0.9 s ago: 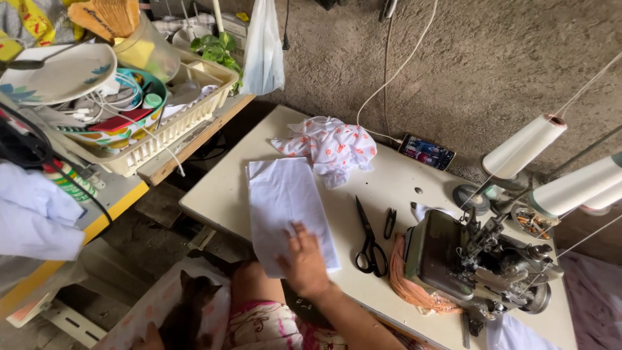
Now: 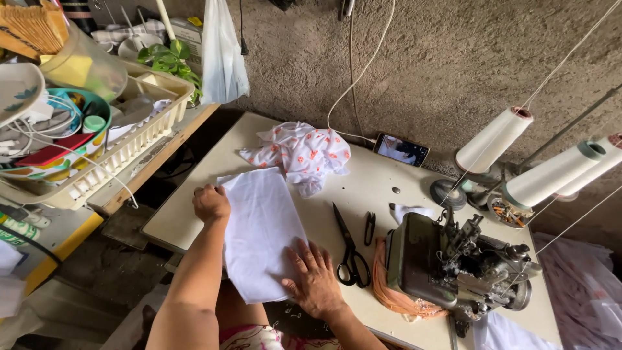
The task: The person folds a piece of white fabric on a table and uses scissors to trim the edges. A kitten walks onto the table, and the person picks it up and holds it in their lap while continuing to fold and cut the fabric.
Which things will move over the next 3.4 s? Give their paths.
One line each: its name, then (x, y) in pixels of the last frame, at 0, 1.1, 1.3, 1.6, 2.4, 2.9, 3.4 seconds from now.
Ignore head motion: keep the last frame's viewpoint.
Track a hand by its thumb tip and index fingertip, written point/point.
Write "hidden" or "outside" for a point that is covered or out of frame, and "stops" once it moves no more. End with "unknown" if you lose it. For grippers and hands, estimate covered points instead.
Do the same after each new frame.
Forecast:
folded white fabric: (262, 233) (263, 234) (266, 233) (275, 240) (277, 248) (267, 242) (261, 235)
left hand: (219, 186)/(215, 191) (227, 187)/(216, 193) (239, 181)/(235, 176) (253, 218)/(254, 198) (226, 180)/(218, 177) (259, 223)/(243, 208) (234, 203)/(224, 194)
right hand: (281, 281)/(288, 248) (294, 272)/(293, 255) (303, 258)/(317, 242) (308, 219)/(316, 197) (311, 181)/(328, 162) (271, 262)/(291, 228) (311, 287)/(322, 261)

